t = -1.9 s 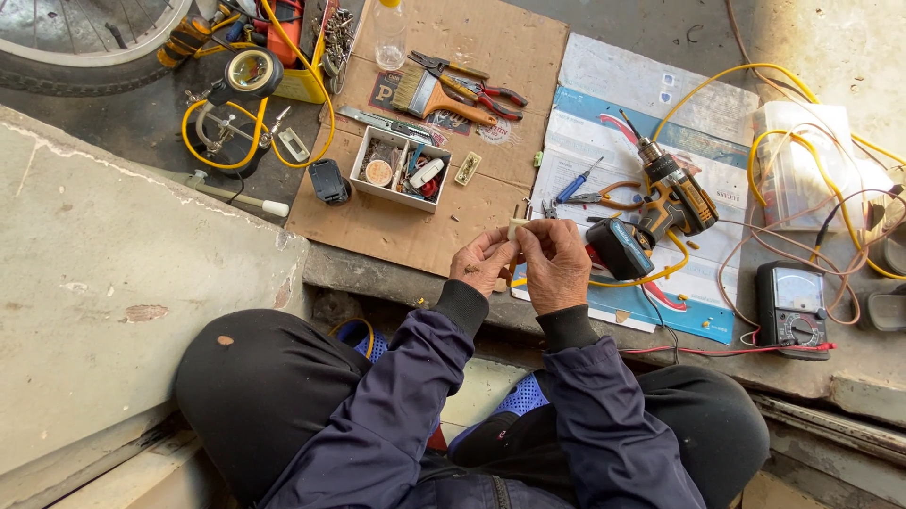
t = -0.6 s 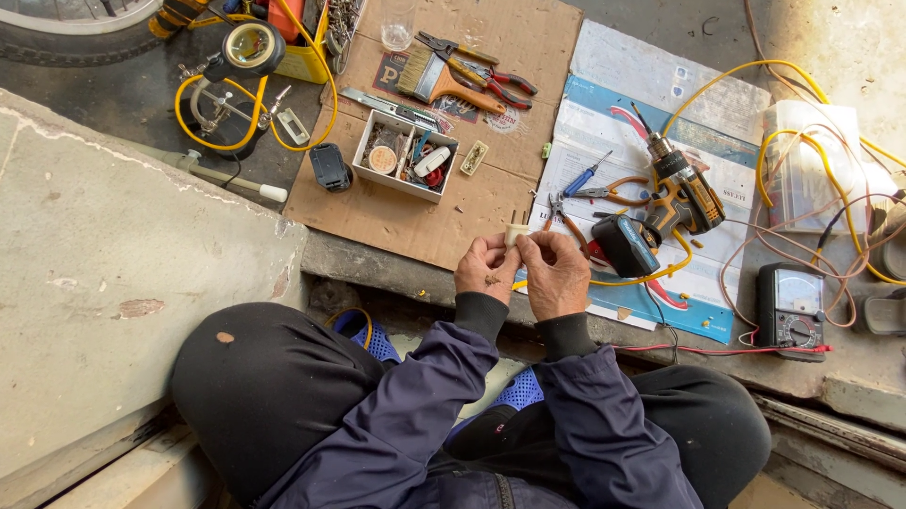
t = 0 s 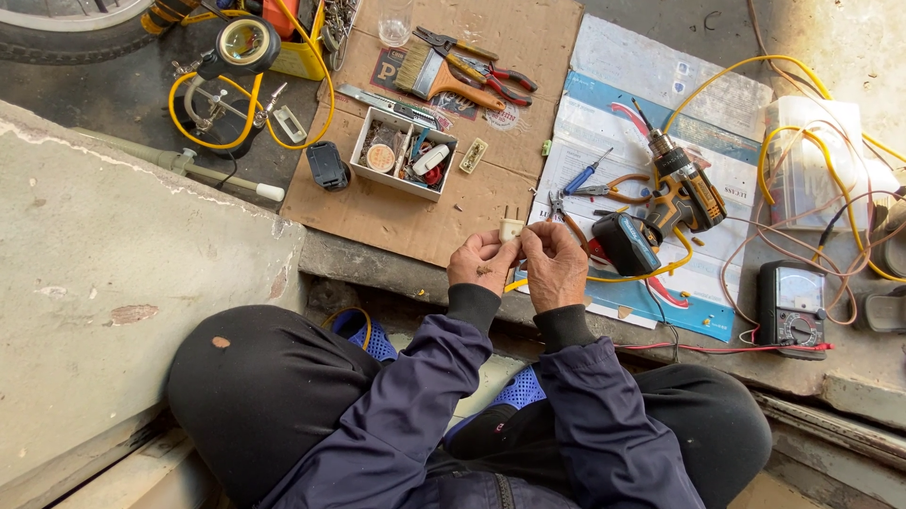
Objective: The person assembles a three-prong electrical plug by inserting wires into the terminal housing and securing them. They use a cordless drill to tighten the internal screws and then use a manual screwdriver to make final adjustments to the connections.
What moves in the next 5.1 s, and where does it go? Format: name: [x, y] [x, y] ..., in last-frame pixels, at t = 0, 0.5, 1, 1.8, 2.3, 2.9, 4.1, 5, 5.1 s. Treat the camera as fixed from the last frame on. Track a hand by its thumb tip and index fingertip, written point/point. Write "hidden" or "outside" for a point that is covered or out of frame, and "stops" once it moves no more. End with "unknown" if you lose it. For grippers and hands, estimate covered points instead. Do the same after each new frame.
white electrical plug on a yellow cord: [511, 230] [510, 230] [509, 227] [516, 229] [518, 233] [526, 231] [529, 228] [520, 220] [521, 212]
left hand: [524, 241]/[514, 239] [522, 242]/[511, 236] [527, 237]/[515, 232] [528, 239]/[517, 235] [530, 244]/[516, 240] [535, 244]/[524, 235] [538, 241]/[527, 231] [519, 225]/[516, 218] [519, 218]/[518, 215]
right hand: [528, 230]/[529, 230] [526, 230]/[525, 233] [528, 230]/[525, 233] [527, 229]/[529, 235] [531, 230]/[532, 238] [550, 221]/[548, 227] [538, 228]/[545, 214] [695, 198]/[709, 200] [667, 213]/[679, 225]

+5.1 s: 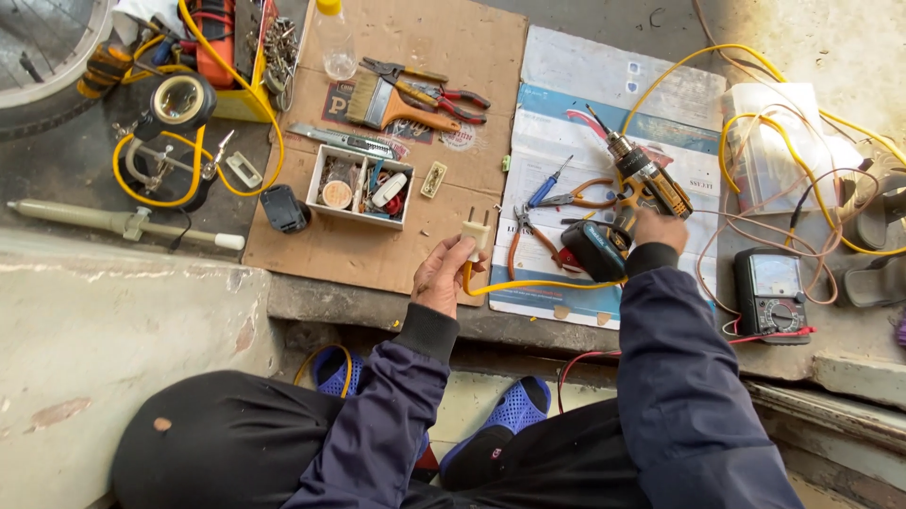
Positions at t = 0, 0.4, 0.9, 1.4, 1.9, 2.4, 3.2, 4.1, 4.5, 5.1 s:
yellow and black cordless drill: [641, 191] [649, 202] [862, 278] [651, 377] [620, 382] [613, 382] [611, 378] [611, 374] [610, 381] [636, 372]
left hand: [472, 241]/[472, 237] [469, 235]/[471, 240] [473, 232]/[473, 227] [475, 235]/[465, 216] [470, 239]/[461, 224] [471, 242]/[462, 226] [476, 244]/[468, 230] [475, 245]/[467, 235] [476, 248]/[466, 237] [483, 252]/[476, 234]
right hand: [630, 212]/[645, 222] [617, 216]/[634, 232] [849, 303]/[820, 246] [622, 379]/[632, 352] [602, 379]/[627, 343] [595, 377]/[624, 343] [594, 372]/[625, 337] [600, 371]/[627, 334] [585, 375]/[599, 359] [599, 381]/[603, 363]

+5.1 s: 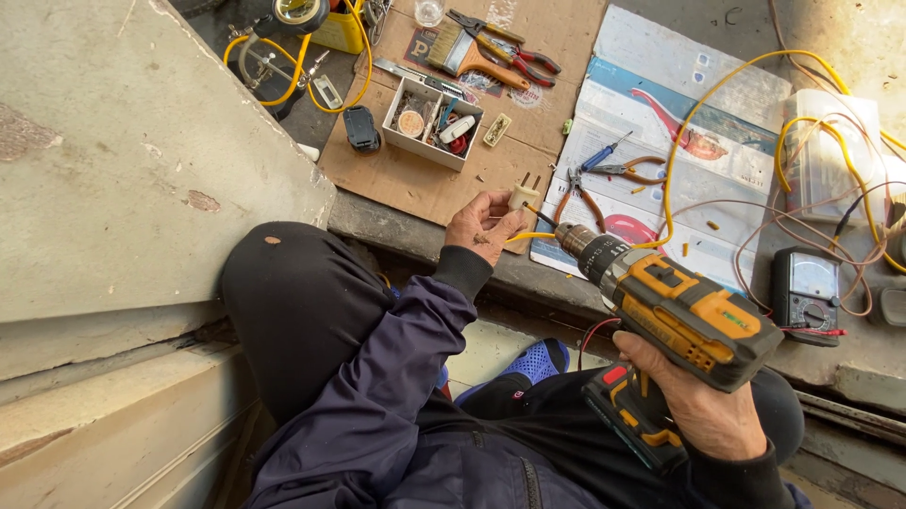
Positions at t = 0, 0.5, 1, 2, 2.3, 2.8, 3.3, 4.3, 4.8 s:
white electrical plug on a yellow cord: [524, 199] [521, 209] [521, 212] [525, 216] [524, 217] [524, 218] [526, 221] stops
yellow and black cordless drill: [662, 328] [666, 325] [663, 326] [666, 330] [665, 329] [660, 329] [646, 325] [632, 321] [631, 324]
left hand: [523, 214]/[517, 198] [529, 224]/[511, 212] [529, 227]/[512, 213] [530, 231]/[514, 215] [530, 232]/[514, 215] [529, 233]/[513, 217] [522, 232]/[517, 223] stops
right hand: [621, 339]/[627, 324] [618, 319]/[609, 330] [615, 318]/[626, 357] [615, 320]/[627, 360] [615, 321]/[626, 357] [611, 321]/[628, 361] [599, 335]/[608, 344] [621, 350]/[594, 331] [658, 335]/[603, 324]

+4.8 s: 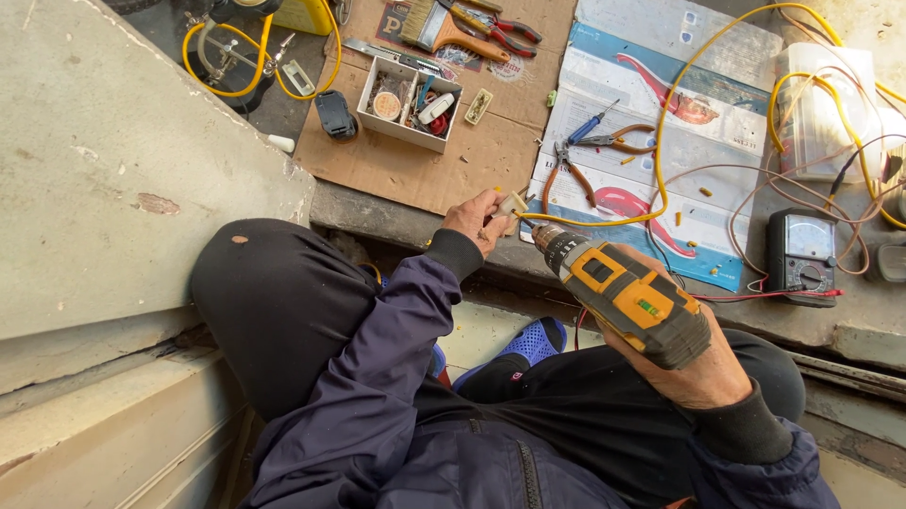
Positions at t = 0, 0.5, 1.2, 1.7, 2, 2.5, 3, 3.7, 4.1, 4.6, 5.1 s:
white electrical plug on a yellow cord: [511, 206] [512, 205] [491, 161] [471, 151] [480, 146] [514, 169] [505, 197] [488, 206] [477, 206] [473, 196] [492, 192]
yellow and black cordless drill: [623, 298] [605, 306] [703, 105] [665, 79] [646, 77] stops
left hand: [508, 218]/[508, 200] [506, 215]/[503, 209] [498, 175]/[476, 164] [483, 164]/[461, 148] [490, 157]/[468, 138] [504, 155]/[497, 158] [499, 190]/[502, 169] [489, 206]/[489, 183] [473, 189]/[488, 185] [467, 170]/[489, 177] [464, 172]/[508, 176]
right hand: [651, 307]/[595, 300] [602, 334]/[598, 252] [691, 92]/[687, 90] [669, 55]/[665, 55] [618, 104]/[621, 98] [539, 203]/[533, 186] [527, 228]/[522, 215] [514, 233]/[509, 238] [498, 225]/[496, 230] [488, 221]/[484, 228] [513, 227]/[504, 234]

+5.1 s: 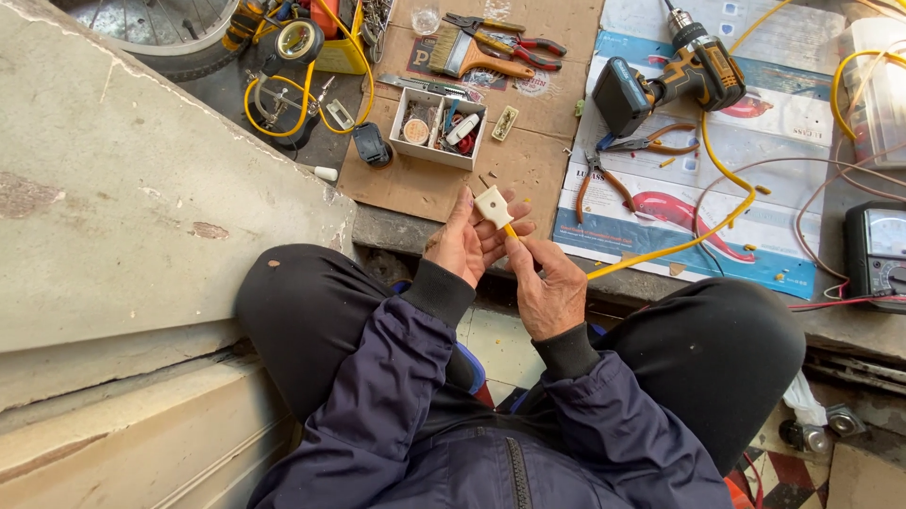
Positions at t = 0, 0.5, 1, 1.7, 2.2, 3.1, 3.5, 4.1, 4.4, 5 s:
white electrical plug on a yellow cord: [493, 206] [490, 203] [478, 183] [495, 197] [494, 213] stops
small blue screwdriver: [606, 141] [606, 141] [606, 141] [563, 173] [527, 201] [519, 208] [514, 204] [507, 190] stops
left hand: [462, 189]/[512, 190] [466, 188]/[508, 191] [486, 187]/[485, 186] [503, 204]/[492, 201] [502, 219]/[491, 217] stops
right hand: [513, 240]/[507, 247] [506, 234]/[501, 239] [499, 201]/[495, 240] [597, 144]/[614, 155] [540, 219]/[543, 206] [533, 212]/[534, 214] [519, 204]/[524, 205] [505, 200]/[515, 196] [507, 188]/[522, 188] [506, 194]/[514, 190]

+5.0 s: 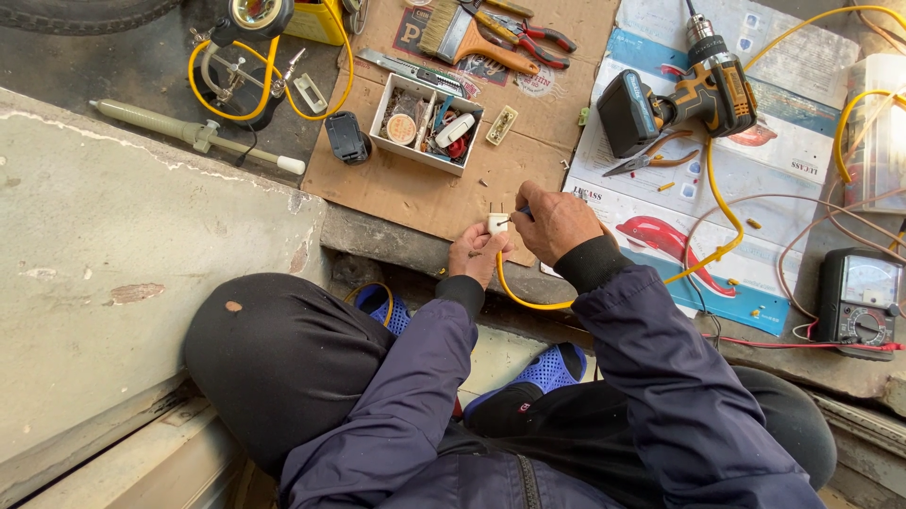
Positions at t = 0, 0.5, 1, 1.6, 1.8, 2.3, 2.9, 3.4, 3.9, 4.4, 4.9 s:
left hand: [507, 234]/[494, 225] [507, 238]/[496, 230] [518, 247]/[511, 241] [519, 231]/[509, 226] [518, 233]/[508, 229] [517, 228]/[507, 221] [512, 238]/[507, 220] [522, 233]/[516, 232] [511, 240]/[497, 222] stops
right hand: [516, 215]/[524, 210] [514, 215]/[522, 211] [527, 221]/[533, 220] [530, 210]/[535, 211] [529, 212]/[533, 213] [532, 209]/[536, 211] [525, 206]/[532, 212] [517, 222]/[522, 233] [517, 220]/[520, 232] [518, 223]/[520, 230] [572, 215]/[600, 172]

